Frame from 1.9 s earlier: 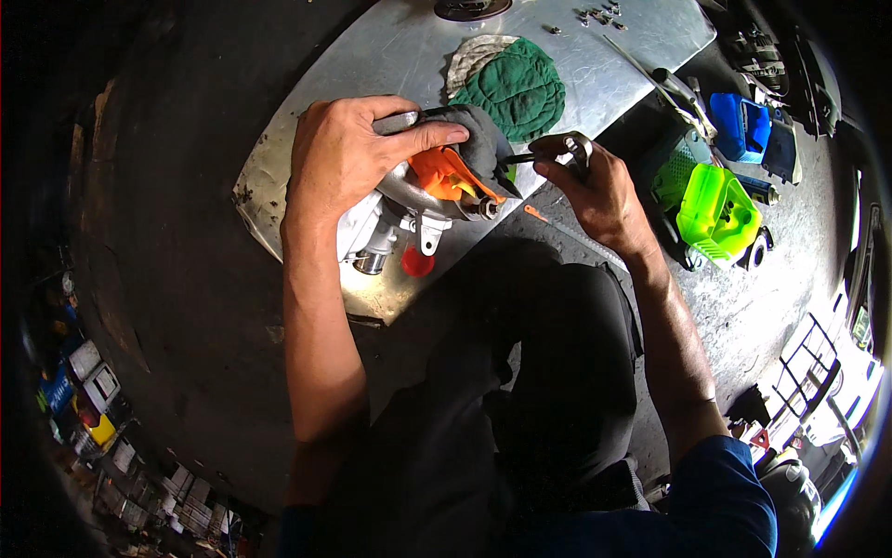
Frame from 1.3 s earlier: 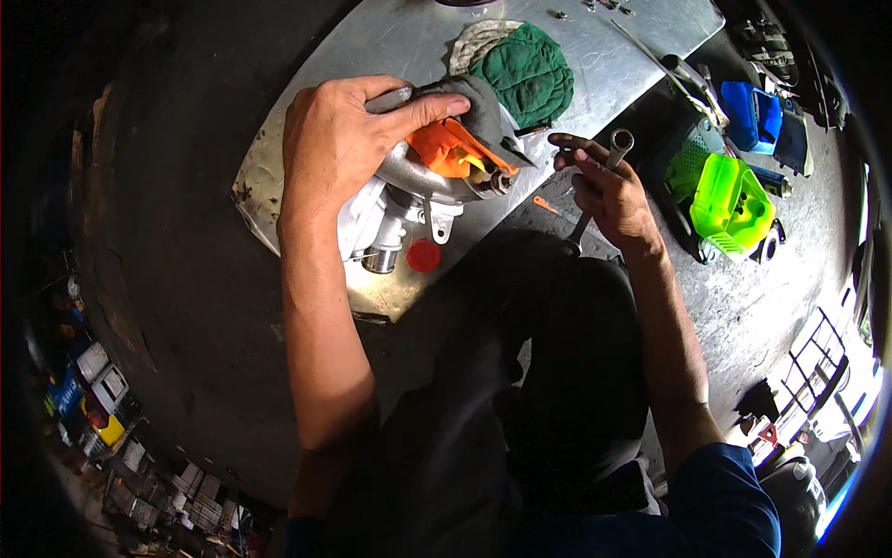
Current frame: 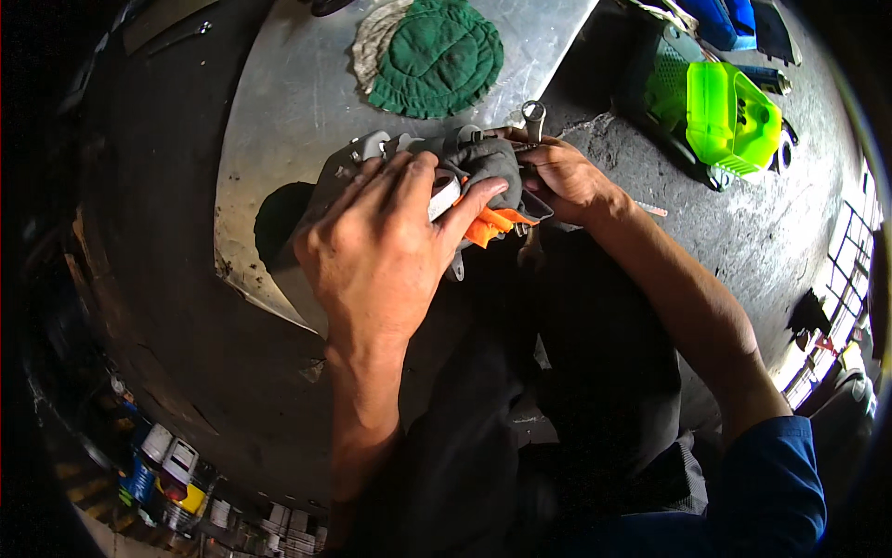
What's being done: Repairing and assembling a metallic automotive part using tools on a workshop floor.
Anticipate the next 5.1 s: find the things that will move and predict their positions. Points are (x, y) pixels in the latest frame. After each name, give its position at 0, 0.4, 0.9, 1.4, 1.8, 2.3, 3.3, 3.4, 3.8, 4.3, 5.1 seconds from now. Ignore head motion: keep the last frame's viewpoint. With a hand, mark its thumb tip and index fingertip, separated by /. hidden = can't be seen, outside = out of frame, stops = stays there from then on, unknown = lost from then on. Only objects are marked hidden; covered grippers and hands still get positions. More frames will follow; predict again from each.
metal turbocharger stuffed with grey and orange rags: (439, 195) (432, 192) (410, 208) (321, 189) (308, 185) stops
silver combination wrench: (532, 181) (527, 172) (513, 181) (434, 153) (417, 145) (417, 143) (447, 127) (451, 129) (464, 114) (454, 151) (454, 151)
left hand: (478, 186)/(423, 161) (465, 216)/(419, 192) (427, 181)/(363, 159) (263, 104)/(264, 107) (241, 108)/(250, 110) (230, 118)/(242, 117) (238, 115)/(245, 114) (242, 110)/(250, 116) (246, 103)/(249, 118) (244, 104)/(249, 118) (236, 115)/(242, 116)
right hand: (501, 148)/(488, 138) (490, 141)/(476, 145) (480, 130)/(474, 136) (407, 92)/(401, 102) (387, 87)/(385, 98) (385, 85)/(382, 98) (421, 66)/(414, 84) (425, 67)/(419, 82) (428, 78)/(427, 85) (395, 66)/(417, 44) (382, 52)/(365, 66)

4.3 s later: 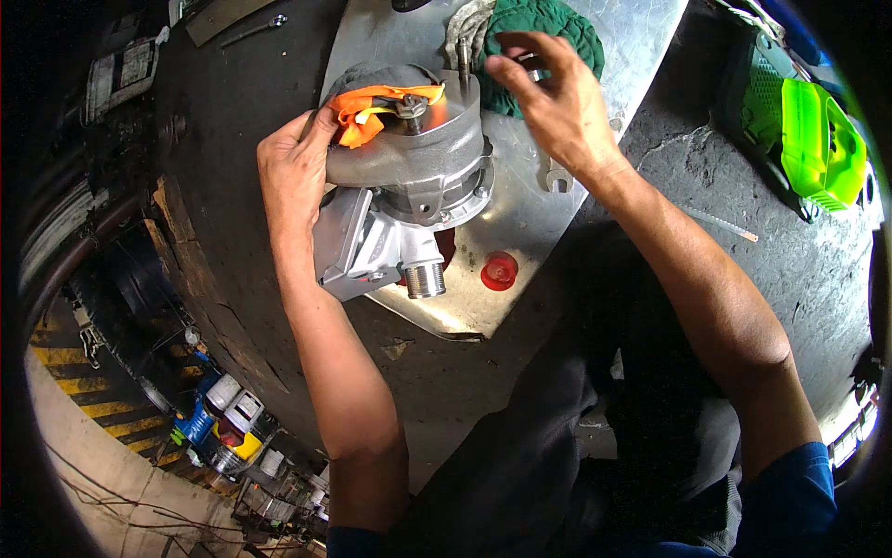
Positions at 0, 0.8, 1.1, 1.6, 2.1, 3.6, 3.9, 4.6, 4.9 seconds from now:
metal turbocharger stuffed with grey and orange rags: (408, 174) (407, 177) (407, 176) (407, 176) (405, 175) (408, 176) (411, 174) (421, 203) (419, 204)
small round metal nut: hidden hidden hidden hidden hidden hidden hidden (498, 60) (553, 72)
left hand: (334, 99)/(341, 110) (326, 108)/(333, 107) (325, 110)/(334, 108) (326, 109)/(335, 111) (322, 108)/(332, 116) (333, 107)/(340, 113) (333, 105)/(340, 115) (353, 140)/(354, 135) (349, 153)/(348, 150)
right hand: (490, 66)/(511, 41) (476, 51)/(459, 63) (470, 55)/(457, 66) (474, 58)/(458, 64) (470, 55)/(453, 64) (472, 54)/(460, 70) (483, 59)/(468, 72) (509, 71)/(507, 56) (555, 96)/(539, 71)

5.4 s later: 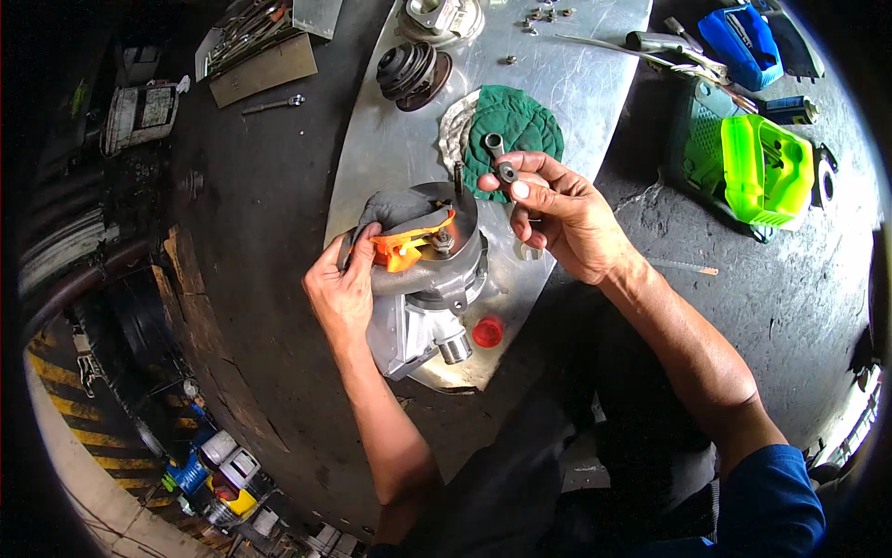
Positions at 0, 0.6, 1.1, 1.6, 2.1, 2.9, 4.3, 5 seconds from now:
small round metal nut: (510, 171) (507, 168) (532, 141) (583, 120) stops
left hand: (370, 230)/(366, 226) (372, 231)/(368, 225) (370, 227)/(367, 222) (371, 226)/(367, 219) (378, 226)/(371, 221) (388, 225)/(378, 224) (374, 232)/(369, 227) (375, 234)/(371, 230)

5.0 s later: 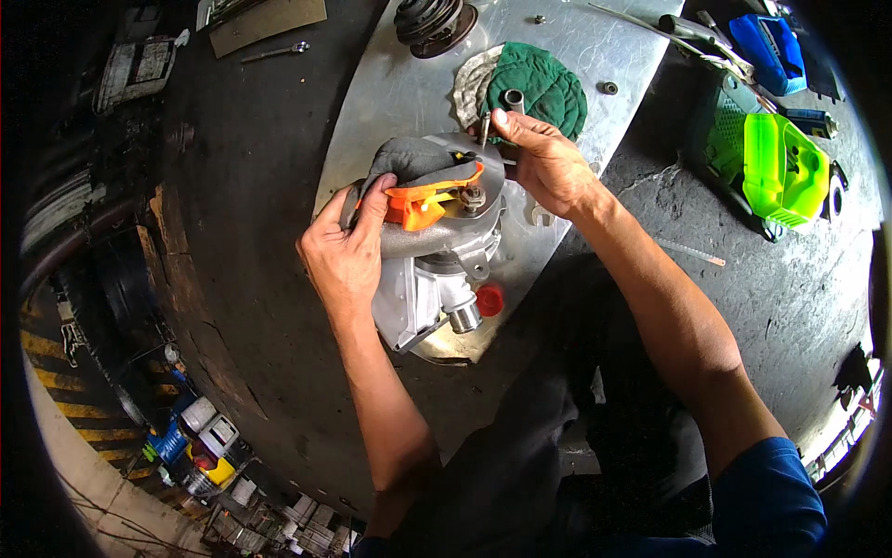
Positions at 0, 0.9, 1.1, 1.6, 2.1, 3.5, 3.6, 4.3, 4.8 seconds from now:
metal turbocharger stuffed with grey and orange rags: (432, 234) (436, 237) (435, 237) (437, 236) (444, 246) (470, 248) (485, 240) (416, 219) (434, 211)
left hand: (379, 182)/(374, 180) (388, 179)/(377, 178) (388, 179)/(377, 178) (384, 180)/(376, 178) (396, 198)/(381, 192) (455, 201)/(426, 185) (468, 196)/(435, 178) (399, 151)/(374, 147) (392, 155)/(378, 153)
right hand: (499, 113)/(484, 122) (514, 104)/(494, 115) (508, 114)/(490, 120) (498, 134)/(490, 130) (488, 106)/(474, 101) (704, 322)/(703, 295) (694, 326)/(700, 299) (708, 390)/(717, 370) (722, 381)/(728, 366)

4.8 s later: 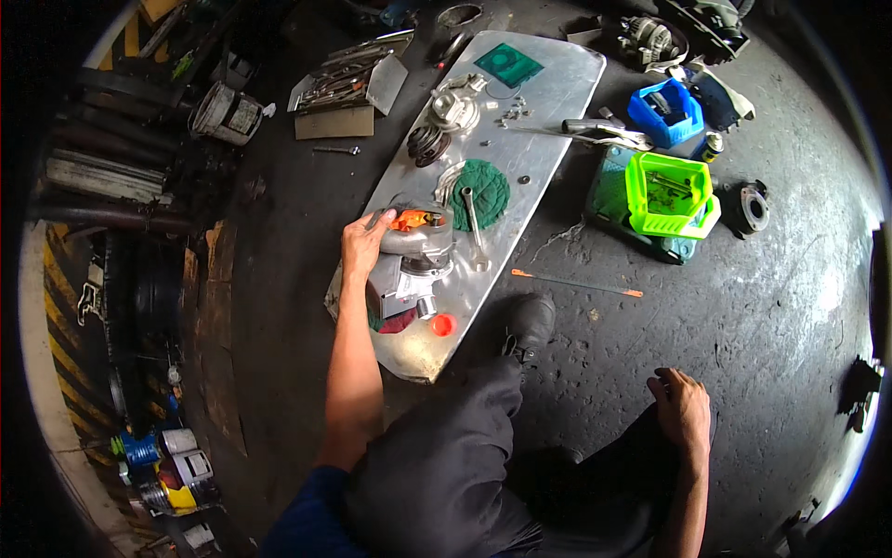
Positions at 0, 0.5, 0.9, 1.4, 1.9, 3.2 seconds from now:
metal turbocharger stuffed with grey and orange rags: (414, 251) (415, 257) (413, 260) (417, 265) stops
left hand: (394, 210)/(388, 213) (391, 217)/(390, 221) (392, 221)/(389, 226) (398, 227)/(392, 228) (397, 231)/(387, 227) (407, 231)/(396, 226)
right hand: (653, 382)/(661, 373) (637, 363)/(645, 356) (635, 365)/(642, 365) (635, 358)/(638, 353) (626, 357)/(632, 356) (635, 361)/(637, 358)

